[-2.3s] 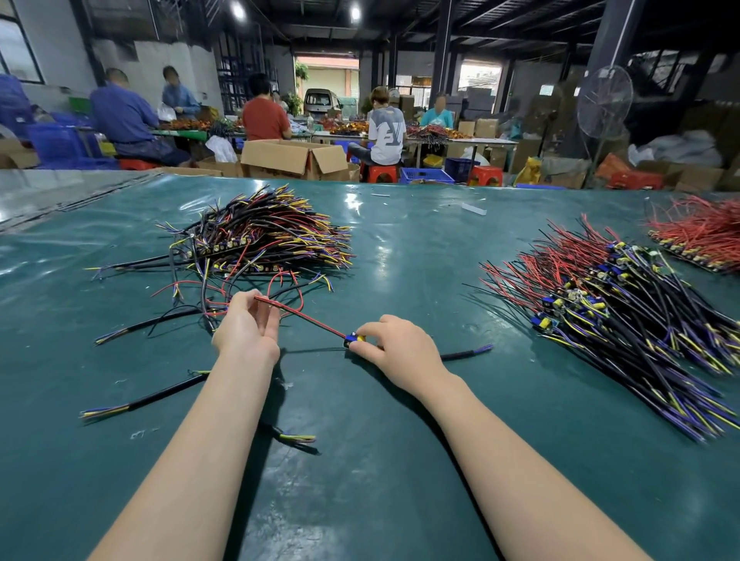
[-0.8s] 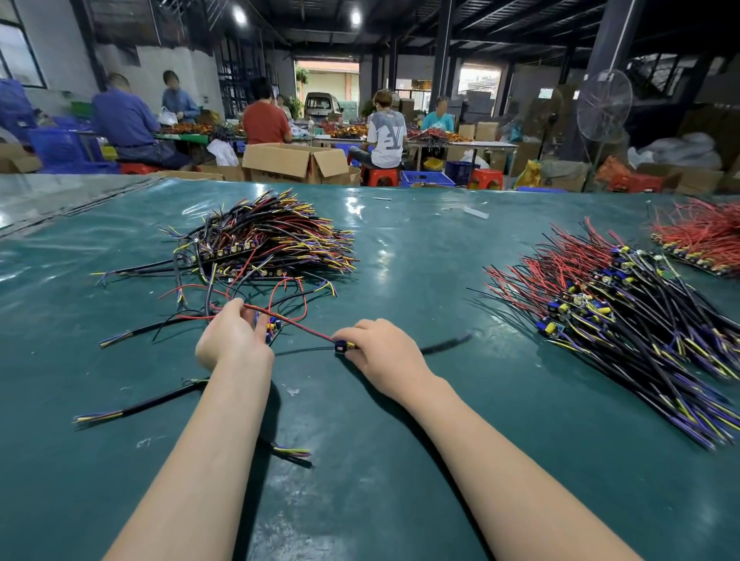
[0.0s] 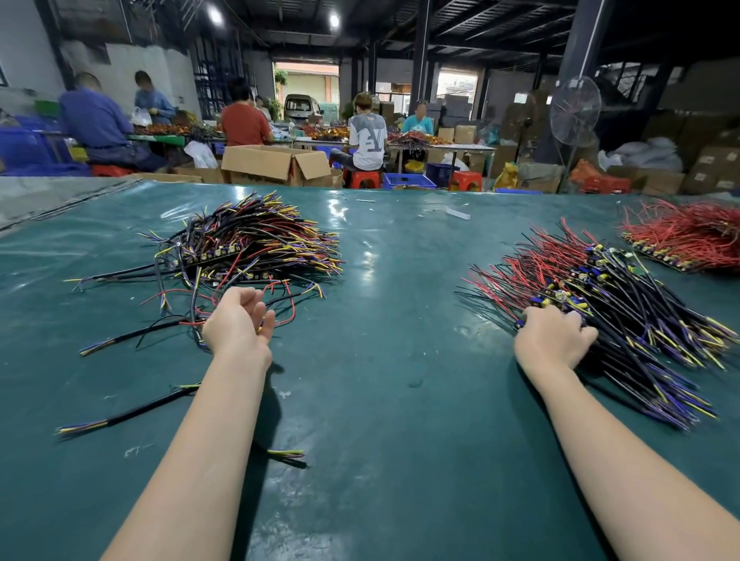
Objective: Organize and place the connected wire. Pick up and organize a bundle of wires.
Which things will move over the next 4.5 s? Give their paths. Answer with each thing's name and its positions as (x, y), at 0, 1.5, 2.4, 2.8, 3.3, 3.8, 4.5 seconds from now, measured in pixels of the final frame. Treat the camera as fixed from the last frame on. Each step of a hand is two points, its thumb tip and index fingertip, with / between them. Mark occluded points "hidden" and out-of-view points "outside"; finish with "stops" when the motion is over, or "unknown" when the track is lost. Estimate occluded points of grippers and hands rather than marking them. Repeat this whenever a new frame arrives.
wire harness with red and black leads: hidden (359, 309) (367, 317) (371, 316) (364, 312) (371, 310) (382, 311)
wire harness with black sleeved cable: (185, 392) (317, 343) (333, 340) (338, 335) (333, 331) (330, 335) (260, 331)
left hand: (254, 294)/(256, 290) (351, 314)/(346, 314) (356, 323)/(354, 323) (354, 317)/(361, 321) (340, 316)/(346, 317) (337, 322)/(345, 323) (302, 319)/(291, 301)
right hand: (537, 326)/(530, 317) (375, 319)/(356, 307) (361, 316)/(365, 314) (365, 318)/(361, 310) (364, 310)/(361, 304) (375, 305)/(369, 298) (386, 306)/(388, 295)

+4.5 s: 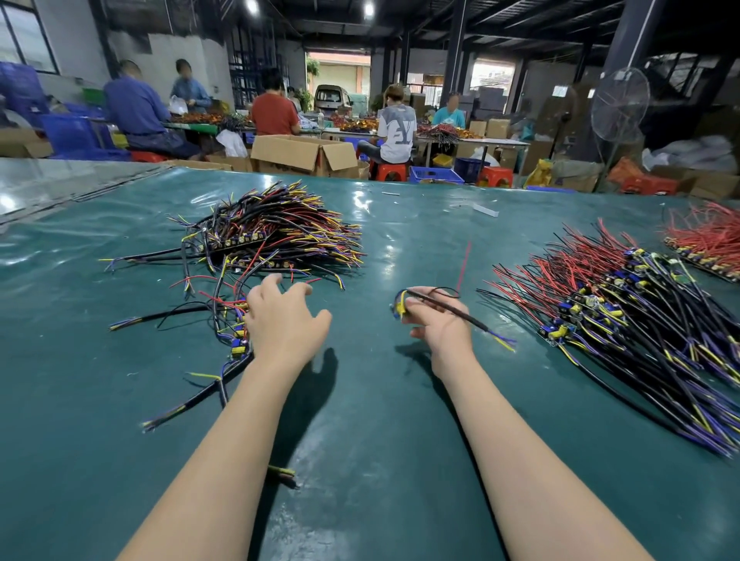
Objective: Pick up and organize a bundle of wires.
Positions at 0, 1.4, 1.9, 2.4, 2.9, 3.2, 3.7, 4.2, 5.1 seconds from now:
wire harness with red and black leads: (400, 307) (361, 328) (357, 340) (358, 338) (362, 343) (365, 350) (358, 356) (354, 345) (354, 337)
left hand: (318, 310)/(309, 291) (366, 316)/(366, 324) (345, 372)/(369, 345) (367, 324)/(377, 327) (375, 330)/(376, 338) (379, 337)/(387, 348) (388, 325)/(393, 344) (376, 316)/(385, 331) (364, 325)/(364, 331)
right hand: (405, 301)/(407, 290) (371, 321)/(369, 317) (374, 326)/(379, 324) (384, 314)/(390, 306) (387, 303)/(396, 301) (419, 292)/(429, 294) (446, 284)/(444, 289) (375, 315)/(371, 311) (370, 318)/(373, 312)

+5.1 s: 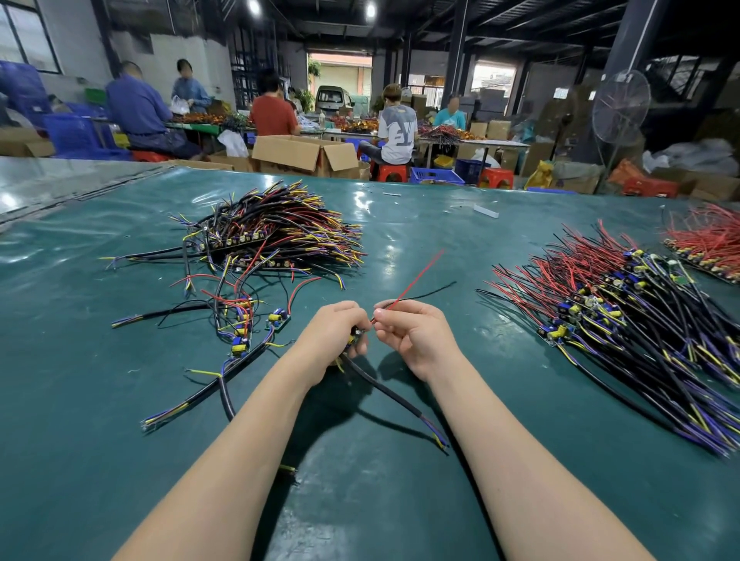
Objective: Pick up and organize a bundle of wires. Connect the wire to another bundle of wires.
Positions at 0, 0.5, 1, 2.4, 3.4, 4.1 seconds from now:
wire harness with red and black leads: (354, 335) (353, 351) (363, 344) (342, 341) (344, 347) (348, 352)
left hand: (363, 324)/(363, 330) (378, 325)/(360, 337) (366, 328)/(378, 339) (361, 314)/(373, 326) (353, 325)/(360, 331) (374, 326)/(391, 329)
right hand: (369, 317)/(373, 311) (398, 303)/(395, 300) (377, 304)/(381, 301) (411, 289)/(402, 291) (374, 307)/(372, 307) (409, 291)/(405, 292)

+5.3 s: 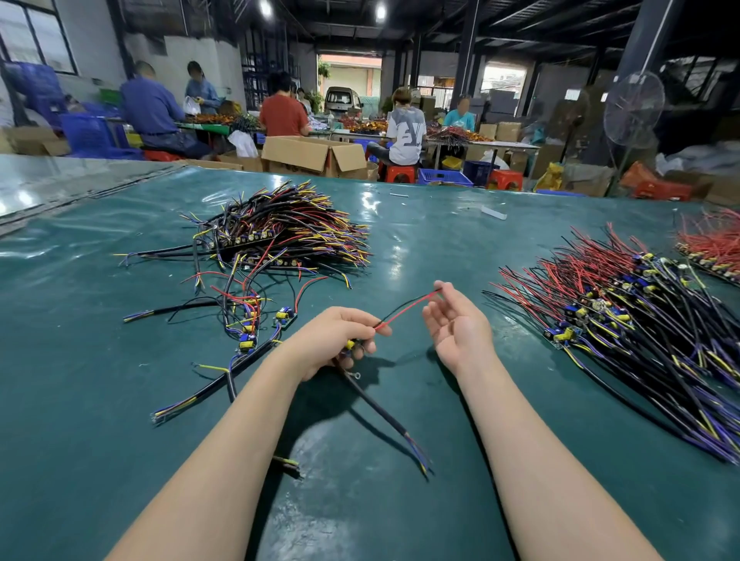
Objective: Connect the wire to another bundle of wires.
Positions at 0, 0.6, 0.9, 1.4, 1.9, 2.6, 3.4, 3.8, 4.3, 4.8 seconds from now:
wire harness with red and black leads: (353, 344) (356, 336) (366, 334) (361, 341) (356, 336) (350, 354) (354, 352) (345, 358) stops
left hand: (370, 334)/(390, 336) (365, 331)/(371, 327) (374, 330)/(384, 332) (373, 333)/(382, 337) (361, 326)/(362, 331) (359, 334)/(380, 335) (365, 337)/(389, 342) (381, 322)/(384, 349) (359, 335)/(386, 342) (377, 321)/(395, 336)
right hand: (437, 285)/(435, 288) (381, 313)/(379, 313) (382, 319)/(388, 313) (374, 327)/(373, 325) (380, 314)/(385, 312) (388, 310)/(388, 308) (378, 311)/(377, 311) (385, 305)/(383, 312) (401, 299)/(409, 299) (405, 294)/(405, 298)

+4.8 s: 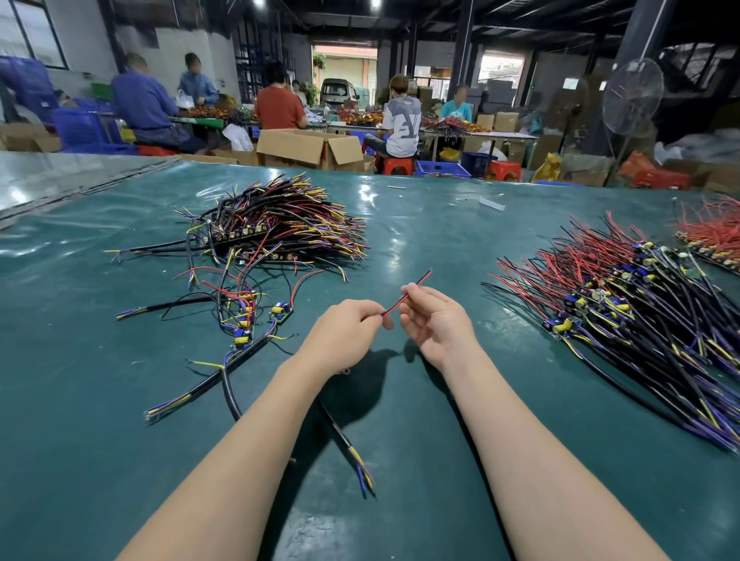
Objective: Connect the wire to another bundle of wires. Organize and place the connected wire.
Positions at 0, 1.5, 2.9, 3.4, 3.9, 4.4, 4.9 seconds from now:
wire harness with red and black leads: (341, 353) (371, 356) (349, 341) (341, 343) (346, 342) (339, 350) (338, 349)
left hand: (374, 314)/(393, 329) (365, 347)/(397, 340) (360, 323)/(361, 321) (367, 326)/(372, 323) (358, 335)/(357, 332) (355, 329)/(355, 336) (363, 333)/(362, 345)
right hand: (403, 286)/(403, 290) (453, 278)/(456, 282) (375, 327)/(377, 325) (364, 330)/(375, 334) (370, 333)/(382, 332) (371, 330)/(376, 330) (370, 332)/(381, 336)

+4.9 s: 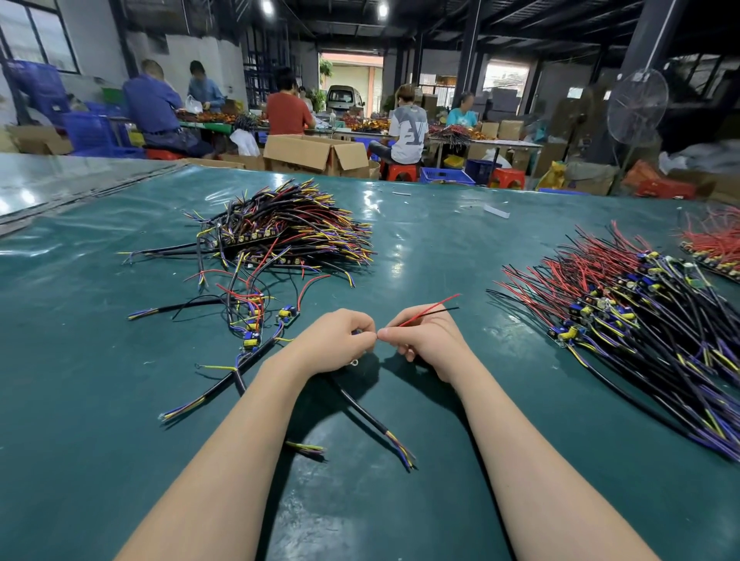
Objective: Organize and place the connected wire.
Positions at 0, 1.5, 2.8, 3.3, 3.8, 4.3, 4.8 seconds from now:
wire harness with red and black leads: (345, 353) (332, 353) (338, 358) (337, 359) (333, 359) (325, 360) (323, 358)
left hand: (369, 337)/(368, 349) (376, 317)/(333, 337) (379, 317)/(378, 327) (379, 317)/(381, 327) (373, 319)/(374, 324) (365, 333)/(367, 339) (368, 340)/(365, 349)
right hand: (376, 337)/(387, 341) (383, 317)/(388, 317) (391, 322)/(388, 316) (405, 321)/(403, 310) (380, 329)/(369, 332) (367, 343)/(369, 353) (385, 346)/(388, 353)

